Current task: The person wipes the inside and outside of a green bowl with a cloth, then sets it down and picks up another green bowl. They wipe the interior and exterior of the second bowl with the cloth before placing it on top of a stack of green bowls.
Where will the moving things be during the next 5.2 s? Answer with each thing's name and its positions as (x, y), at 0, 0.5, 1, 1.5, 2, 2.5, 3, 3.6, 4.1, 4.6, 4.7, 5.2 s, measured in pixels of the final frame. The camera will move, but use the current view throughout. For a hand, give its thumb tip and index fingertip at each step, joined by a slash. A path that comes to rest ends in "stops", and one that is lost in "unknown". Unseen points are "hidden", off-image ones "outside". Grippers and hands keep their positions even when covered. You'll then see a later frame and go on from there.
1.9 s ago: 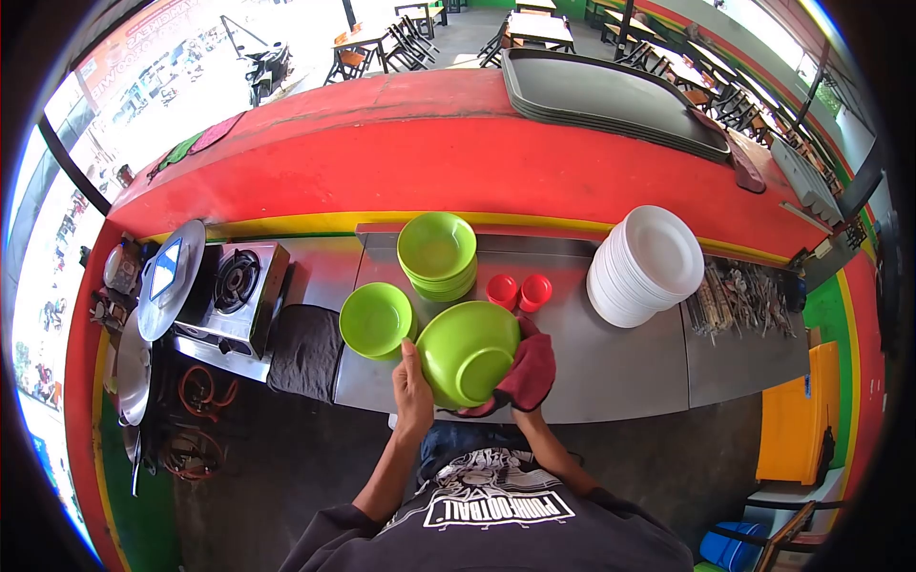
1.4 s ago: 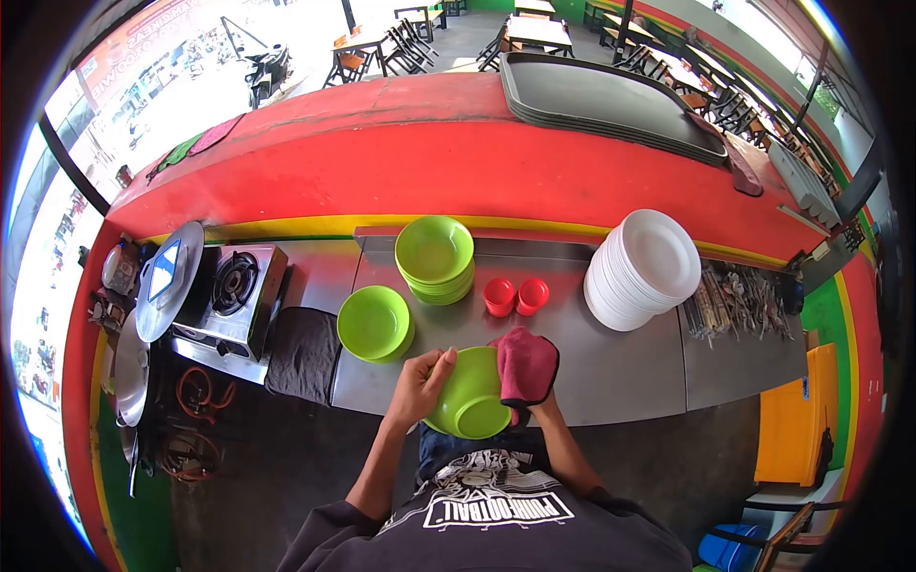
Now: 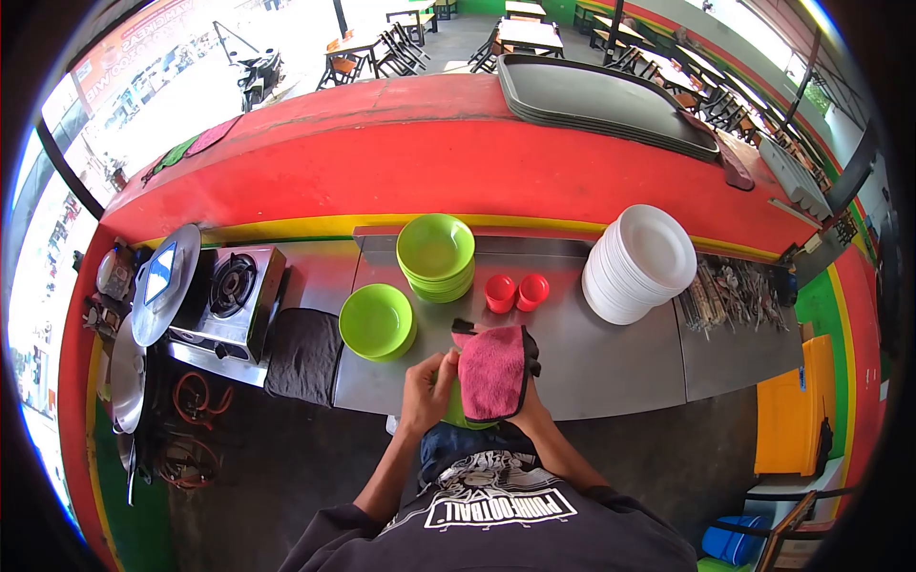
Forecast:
green plastic bowl: (461, 400) (451, 356) (452, 391) (433, 382) (448, 362) (452, 421) (447, 358) (459, 370) (453, 413) (436, 375) (431, 374) (424, 395)
pink and black cloth: (495, 372) (512, 379) (509, 363) (483, 379) (522, 376) (481, 384) (510, 375) (536, 362) (492, 385) (518, 385) (513, 389) (497, 393)
left hand: (454, 353)/(451, 375) (384, 352)/(416, 352) (418, 359)/(417, 381) (387, 362)/(409, 381) (383, 370)/(411, 376) (452, 380)/(445, 384) (380, 351)/(413, 357) (394, 357)/(419, 362) (445, 360)/(435, 383) (362, 350)/(388, 357) (361, 359)/(378, 357) (358, 397)/(371, 406)
right hand: (469, 380)/(470, 341) (475, 368)/(495, 334) (479, 381)/(482, 352) (451, 369)/(453, 336) (493, 366)/(499, 343) (450, 396)/(445, 365) (467, 375)/(480, 353) (503, 346)/(511, 345) (466, 376)/(458, 358) (479, 372)/(483, 349) (470, 380)/(482, 356) (472, 371)/(461, 371)

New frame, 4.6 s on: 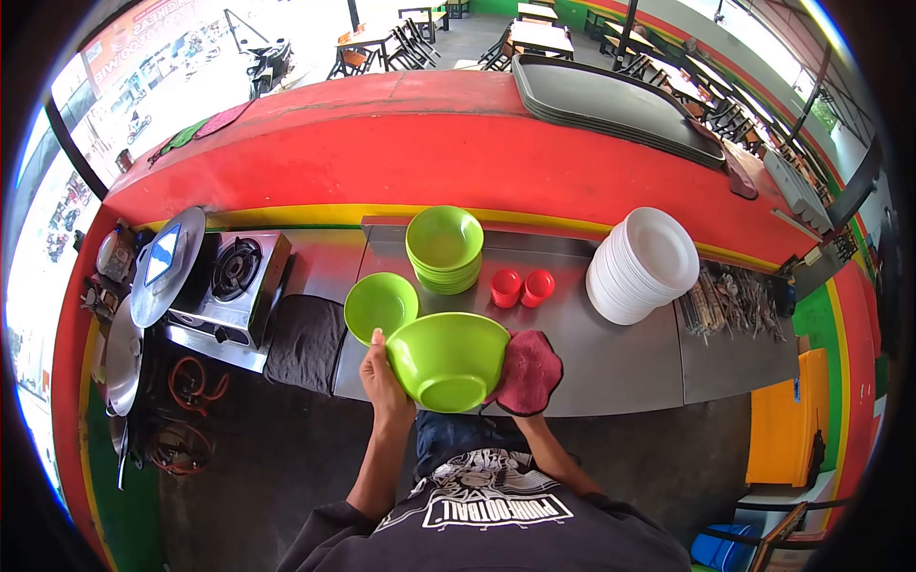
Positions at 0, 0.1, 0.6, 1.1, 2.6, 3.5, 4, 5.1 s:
green plastic bowl: (447, 360) (442, 359) (433, 382) (390, 335) (379, 303) stops
green plastic bowl: (444, 237) (444, 237) (444, 237) (444, 237) (444, 237) (444, 234) (435, 229) (426, 298)
pink and black cloth: (528, 373) (522, 377) (504, 383) (451, 344) (418, 323) (466, 267) (458, 262) (492, 340)
left hand: (373, 333)/(399, 340) (372, 341)/(389, 340) (368, 380)/(379, 390) (344, 325)/(351, 314) (348, 292)/(340, 277) (402, 222)/(411, 217) (401, 218)/(403, 210) (391, 299)/(377, 277)
right hand: (489, 359)/(495, 336) (480, 367)/(493, 344) (479, 360)/(468, 360) (432, 325)/(434, 313) (412, 304)/(418, 294) (476, 234)/(472, 239) (476, 228)/(469, 233) (466, 333)/(475, 312)

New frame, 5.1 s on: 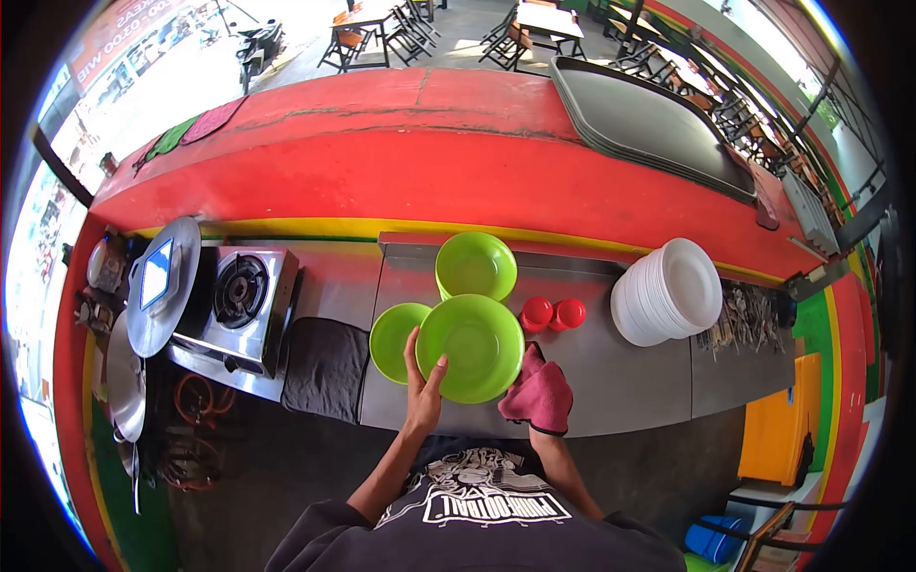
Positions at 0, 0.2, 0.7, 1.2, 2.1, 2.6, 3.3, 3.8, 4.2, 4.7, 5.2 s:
green plastic bowl: (469, 347) (479, 359) (515, 382) (514, 394) (521, 402) (518, 395) (512, 387) (497, 389) (521, 397) (506, 407) (499, 417)
pink and black cloth: (538, 392) (562, 392) (517, 407) (520, 438) (512, 429) (513, 439) (516, 440) (530, 421) (522, 410) (536, 430) (537, 441)
left hand: (439, 359)/(418, 330) (437, 362)/(433, 340) (473, 402)/(481, 375) (471, 403)/(480, 385) (471, 414)/(486, 392) (478, 404)/(483, 383) (474, 397)/(482, 378) (460, 398)/(459, 376) (496, 403)/(496, 381) (470, 410)/(473, 388) (461, 421)/(470, 397)
right hand: (512, 384)/(521, 363) (549, 373)/(549, 357) (506, 456)/(494, 417) (521, 480)/(513, 446) (505, 472)/(501, 431) (513, 481)/(503, 438) (521, 477)/(512, 434) (515, 443)/(508, 410) (513, 457)/(506, 415) (526, 449)/(521, 414) (525, 459)/(522, 426)

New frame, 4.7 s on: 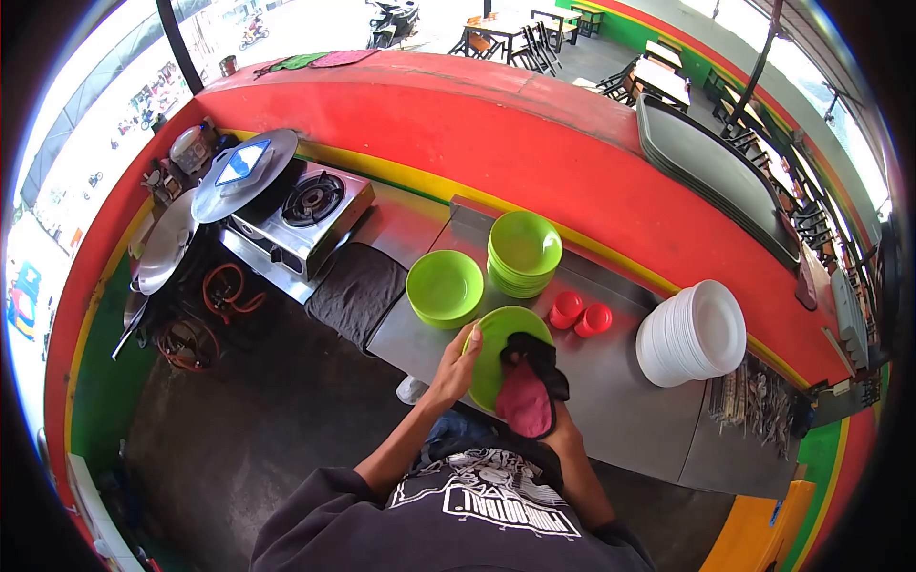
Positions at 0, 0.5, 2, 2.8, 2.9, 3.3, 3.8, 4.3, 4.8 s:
green plastic bowl: (508, 357) (498, 361) (514, 363) (521, 358) (518, 366) (501, 358) (467, 358) (481, 334) (464, 363)
pink and black cloth: (528, 386) (525, 392) (543, 399) (554, 387) (551, 392) (540, 377) (512, 378) (521, 367) (515, 372)
left hand: (476, 330)/(486, 323) (463, 333)/(479, 325) (481, 331)/(497, 326) (501, 349)/(503, 336) (498, 349)/(501, 339) (490, 326)/(495, 311) (470, 322)/(479, 316) (465, 296)/(470, 293) (476, 329)/(482, 324)
right hand: (511, 400)/(520, 365) (506, 409)/(517, 370) (522, 389)/(537, 367) (545, 376)/(571, 355) (542, 380)/(566, 362) (525, 366)/(556, 344) (495, 365)/(524, 347) (499, 360)/(525, 343) (495, 367)/(520, 347)

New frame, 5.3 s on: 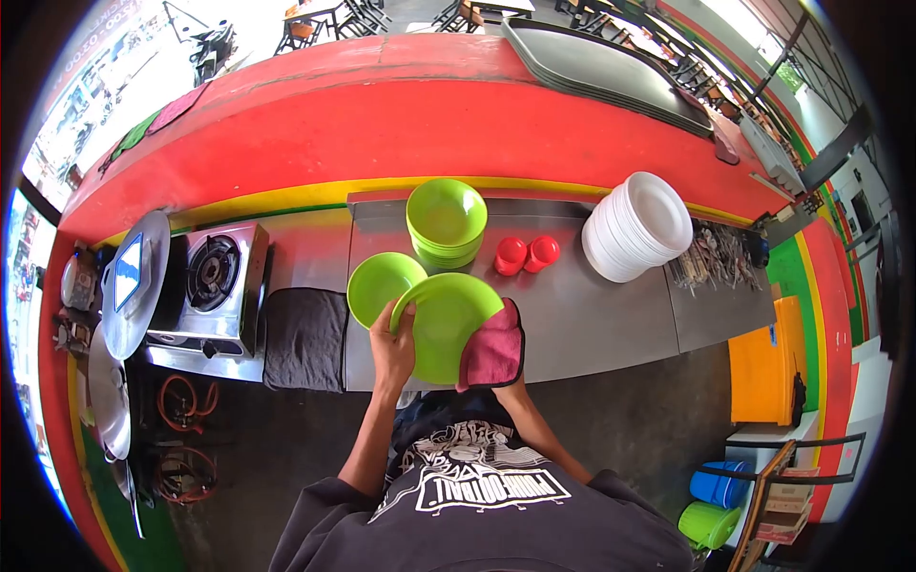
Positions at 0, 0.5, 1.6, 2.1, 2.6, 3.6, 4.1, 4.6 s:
green plastic bowl: (448, 329) (424, 382) (435, 351) (437, 322) (431, 355) (436, 373) (433, 354) (449, 353)
pink and black cloth: (492, 350) (465, 348) (481, 344) (474, 352) (480, 333) (466, 340) (518, 323) (525, 328)
left hand: (414, 306)/(418, 300) (433, 349)/(437, 333) (409, 333)/(410, 318) (394, 317)/(398, 308) (414, 335)/(414, 311) (420, 359)/(420, 325) (404, 346)/(400, 308) (384, 325)/(423, 315)
right hand: (471, 347)/(493, 311) (452, 353)/(450, 329) (465, 336)/(479, 305) (458, 339)/(467, 313) (460, 329)/(469, 302) (450, 349)/(448, 327) (493, 316)/(493, 310) (495, 307)/(503, 317)

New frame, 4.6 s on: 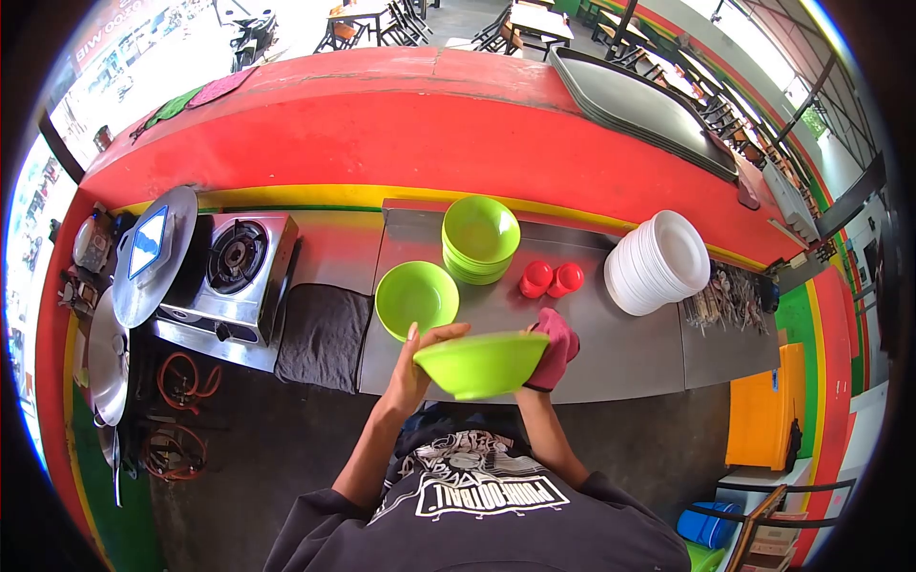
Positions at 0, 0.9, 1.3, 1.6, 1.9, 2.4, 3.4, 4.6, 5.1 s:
green plastic bowl: (481, 363) (464, 366) (454, 339) (451, 373) (458, 349) (446, 368) (471, 337) (447, 348) (443, 377)
pink and black cloth: (554, 347) (505, 356) (509, 368) (497, 365) (512, 363) (490, 364) (528, 363) (500, 355) (479, 366)
left hand: (423, 330)/(459, 324) (430, 331)/(450, 350) (397, 316)/(429, 326) (431, 323)/(445, 345) (410, 317)/(437, 334) (429, 320)/(439, 342) (400, 330)/(431, 327) (396, 314)/(426, 336) (429, 318)/(433, 351)
right hand: (529, 324)/(533, 335) (492, 342)/(479, 305) (487, 345)/(497, 311) (468, 358)/(466, 318) (494, 332)/(491, 305) (466, 355)/(460, 316) (520, 323)/(515, 338) (474, 336)/(473, 303) (456, 362)/(447, 329)

